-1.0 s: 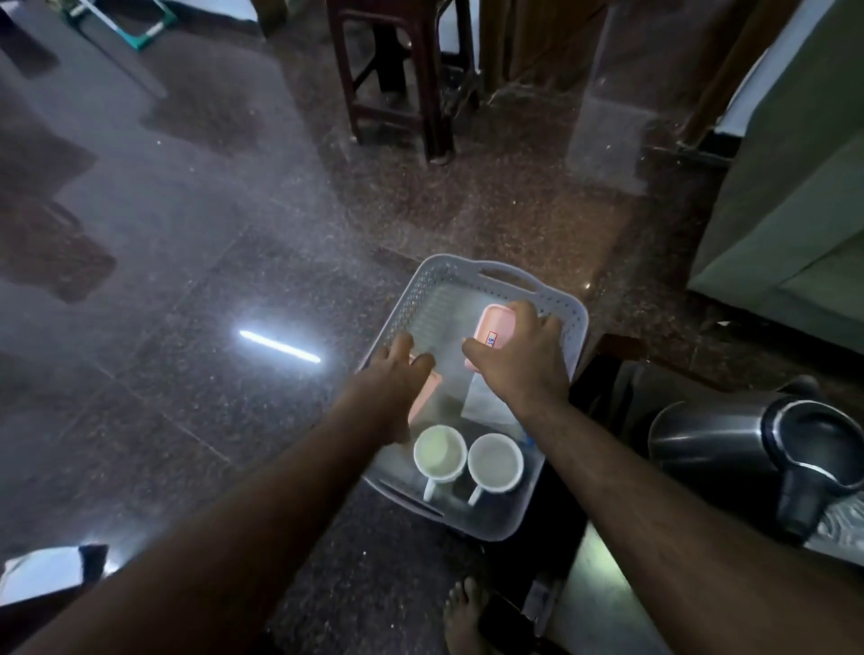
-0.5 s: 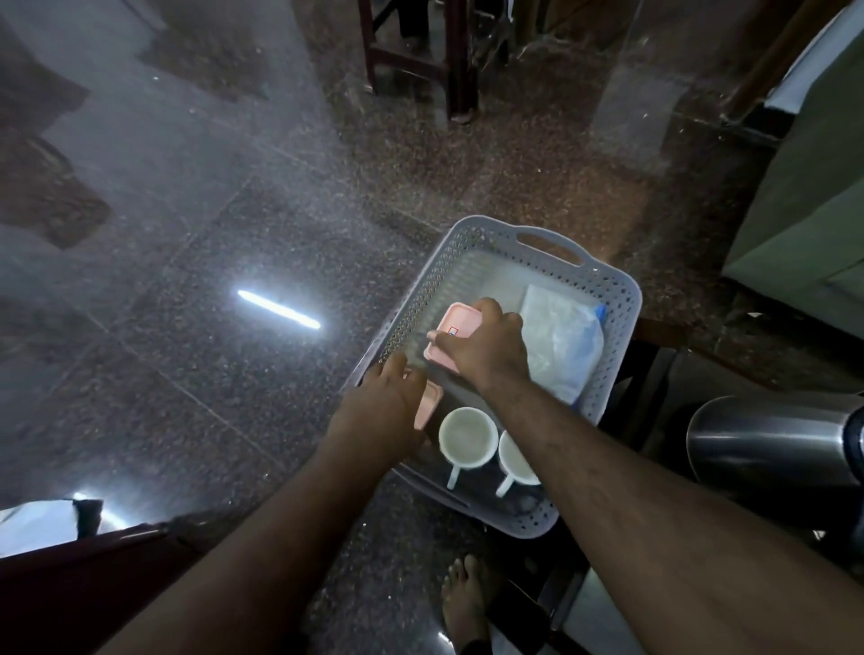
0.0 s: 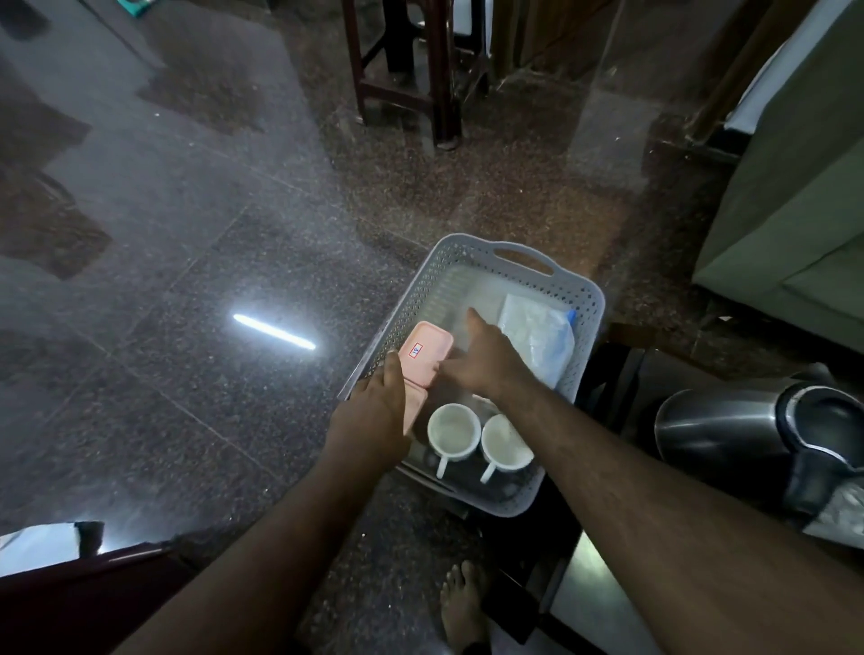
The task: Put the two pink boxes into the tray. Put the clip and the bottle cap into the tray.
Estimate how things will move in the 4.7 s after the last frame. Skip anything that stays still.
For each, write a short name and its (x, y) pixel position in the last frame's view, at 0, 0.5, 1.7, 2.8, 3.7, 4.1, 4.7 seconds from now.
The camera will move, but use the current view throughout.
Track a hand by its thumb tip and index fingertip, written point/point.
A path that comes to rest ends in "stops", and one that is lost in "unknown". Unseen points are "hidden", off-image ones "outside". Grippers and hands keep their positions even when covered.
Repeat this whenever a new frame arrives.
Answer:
left hand: (403, 432)/(391, 350) outside/(830, 291) outside outside outside outside outside
right hand: (435, 365)/(469, 317) outside outside outside outside outside outside

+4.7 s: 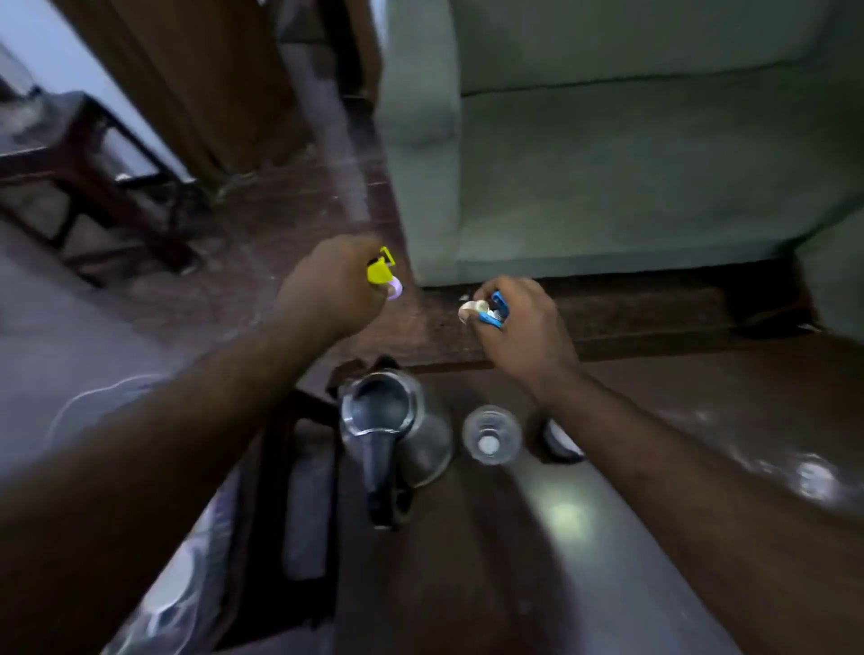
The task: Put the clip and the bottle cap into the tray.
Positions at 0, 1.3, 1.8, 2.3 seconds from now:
yellow clip: (381, 267) (90, 409) (97, 438) (104, 447)
blue clip: (495, 312) (97, 423) (119, 445) (111, 459)
purple bottle cap: (393, 288) hidden (95, 427) (95, 427)
cream bottle cap: (471, 312) hidden (119, 423) (119, 423)
left hand: (396, 290)/(377, 284) (90, 418)/(79, 409) (100, 454)/(77, 445) (93, 465)/(82, 451)
right hand: (467, 315)/(481, 308) (106, 426)/(110, 416) (125, 450)/(135, 436) (112, 460)/(133, 449)

